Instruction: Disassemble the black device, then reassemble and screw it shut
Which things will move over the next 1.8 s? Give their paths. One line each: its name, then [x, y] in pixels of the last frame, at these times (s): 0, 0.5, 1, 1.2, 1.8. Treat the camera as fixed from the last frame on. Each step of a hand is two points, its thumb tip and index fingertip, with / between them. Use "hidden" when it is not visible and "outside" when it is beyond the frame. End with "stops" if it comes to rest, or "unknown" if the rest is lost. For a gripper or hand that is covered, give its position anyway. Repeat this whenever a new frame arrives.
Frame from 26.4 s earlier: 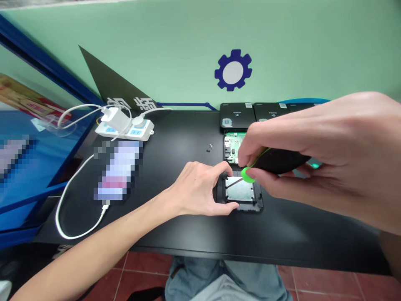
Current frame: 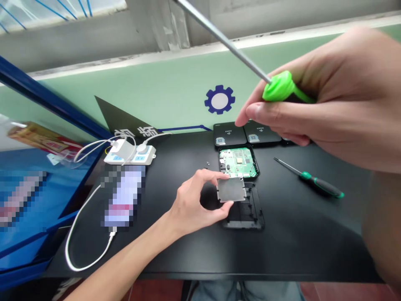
green and black screwdriver: [280, 87] [250, 168] [257, 168] [256, 172] [254, 177]
silver metal plate: [231, 190] [225, 184] [232, 181] [231, 184] [230, 190]
left hand: [227, 199]/[221, 186] [227, 198]/[203, 190] [232, 199]/[221, 158] [234, 201]/[228, 163] [234, 201]/[236, 178]
right hand: [242, 117]/[262, 138] [229, 181]/[239, 183] [237, 179]/[246, 184] [237, 184]/[244, 186] [236, 192]/[242, 192]

